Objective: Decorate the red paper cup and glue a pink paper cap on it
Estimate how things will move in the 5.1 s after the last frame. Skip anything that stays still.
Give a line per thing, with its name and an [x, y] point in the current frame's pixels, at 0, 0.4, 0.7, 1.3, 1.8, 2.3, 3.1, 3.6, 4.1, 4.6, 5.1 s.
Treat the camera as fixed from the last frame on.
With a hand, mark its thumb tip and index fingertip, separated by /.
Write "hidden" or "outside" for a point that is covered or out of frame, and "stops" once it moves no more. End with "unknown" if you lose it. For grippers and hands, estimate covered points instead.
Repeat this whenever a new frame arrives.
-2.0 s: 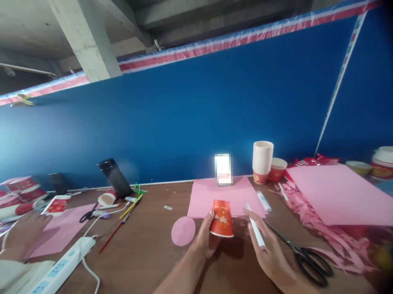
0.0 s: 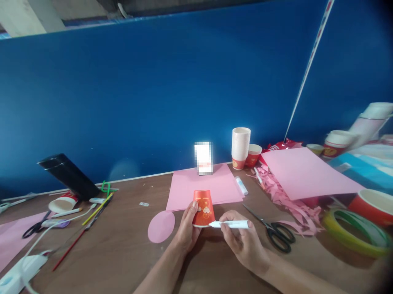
white marker pen: [230, 225] [231, 222] [231, 221] [231, 221] [232, 219] [232, 223] [233, 220] stops
right hand: [226, 224]/[223, 225] [230, 222]/[222, 224] [228, 220]/[222, 223] [227, 219]/[224, 225] [227, 218]/[226, 223] [226, 220]/[224, 226] [227, 218]/[225, 225] [228, 218]/[226, 225] [233, 218]/[227, 220] [226, 217]/[226, 224] [229, 215]/[227, 223]

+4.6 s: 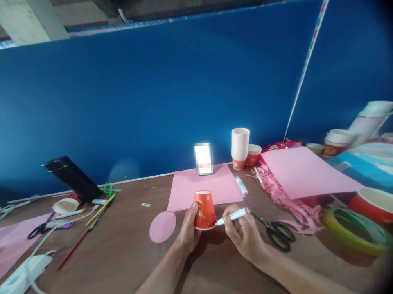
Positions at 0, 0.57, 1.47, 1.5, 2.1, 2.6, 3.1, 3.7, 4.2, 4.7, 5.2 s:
red paper cup with gold print: [206, 211] [206, 211] [206, 209] [206, 210] [207, 211] [205, 210] [206, 211] [205, 210] [205, 211] [205, 213] [199, 203]
white marker pen: [232, 216] [234, 216] [233, 218] [233, 218] [235, 217] [232, 218] [235, 217] [233, 216] [234, 216] [242, 209] [231, 211]
right hand: [226, 216]/[225, 223] [229, 214]/[227, 222] [227, 217]/[226, 224] [227, 217]/[226, 224] [229, 215]/[227, 221] [227, 217]/[226, 223] [229, 215]/[227, 222] [228, 215]/[227, 222] [230, 215]/[227, 220] [237, 207]/[235, 214] [225, 212]/[219, 206]

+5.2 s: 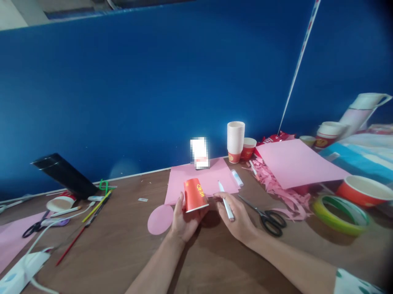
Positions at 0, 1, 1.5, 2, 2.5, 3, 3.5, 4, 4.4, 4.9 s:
red paper cup with gold print: [195, 195] [204, 193] [196, 198] [198, 195] [197, 196] [196, 198] [196, 198] [194, 200] [196, 200] [199, 200]
white marker pen: [226, 202] [226, 198] [227, 203] [224, 203] [224, 206] [221, 211] [227, 202] [224, 206] stops
left hand: [184, 193]/[198, 189] [188, 194]/[195, 188] [187, 194]/[197, 192] [189, 193]/[201, 190] [190, 194]/[201, 193] [192, 196]/[199, 191] [186, 196]/[201, 193] stops
right hand: [220, 203]/[215, 198] [221, 201]/[216, 192] [220, 209]/[215, 201] [219, 209]/[212, 198] [218, 211]/[211, 201] [218, 216]/[207, 206] [222, 204]/[215, 198] [219, 206]/[212, 201] [216, 210]/[210, 202] [215, 210]/[212, 199]

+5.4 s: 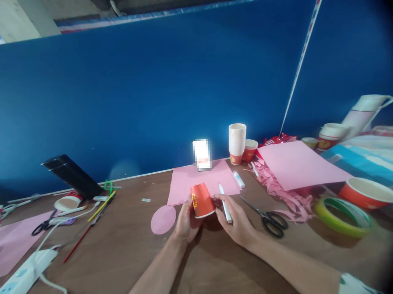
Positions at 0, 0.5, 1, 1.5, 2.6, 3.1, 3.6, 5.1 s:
white marker pen: [225, 204] [226, 204] [230, 206] [231, 208] [229, 214] [229, 213] [230, 211] [222, 200]
right hand: [220, 210]/[214, 200] [219, 211]/[215, 199] [225, 205]/[218, 197] [226, 208]/[218, 203] [224, 213]/[218, 212] [224, 213]/[218, 211] [225, 211]/[220, 208] [214, 203]/[211, 200]

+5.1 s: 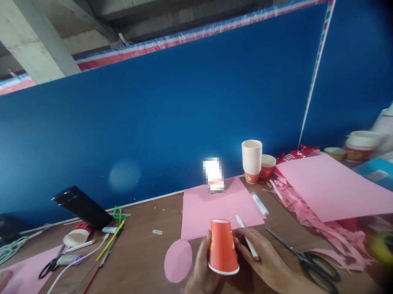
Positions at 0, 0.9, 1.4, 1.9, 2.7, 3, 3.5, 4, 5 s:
left hand: [208, 229]/[228, 235] [210, 230]/[232, 238] [213, 232]/[232, 238] stops
right hand: [239, 242]/[234, 237] [240, 243]/[238, 245] [241, 246]/[239, 247] [242, 248]/[239, 248] [242, 246]/[239, 247] [242, 248]/[238, 247] [241, 247]/[236, 245] [242, 249]/[239, 248] [241, 245]/[235, 243]

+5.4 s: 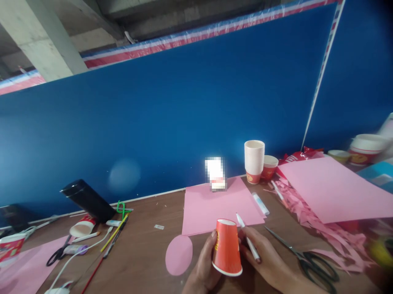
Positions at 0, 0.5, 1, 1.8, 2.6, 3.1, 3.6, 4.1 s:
red paper cup with gold print: [227, 247] [224, 243] [225, 239] [224, 238] [226, 240] [226, 240] [228, 242] [229, 244]
white marker pen: [248, 238] [250, 233] [261, 239] [265, 270] [262, 269] [260, 266] [264, 258] [266, 252]
left hand: [215, 230]/[233, 236] [214, 227]/[233, 234] [213, 228]/[228, 230] [213, 227]/[225, 227] [215, 229]/[226, 228] [216, 231]/[227, 229] [218, 231]/[228, 232] [219, 233]/[230, 236]
right hand: [243, 245]/[240, 245] [245, 240]/[244, 239] [254, 238]/[246, 232] [260, 266]/[253, 266] [257, 266]/[251, 266] [256, 264]/[250, 267] [260, 254]/[254, 257] [262, 247]/[256, 250]

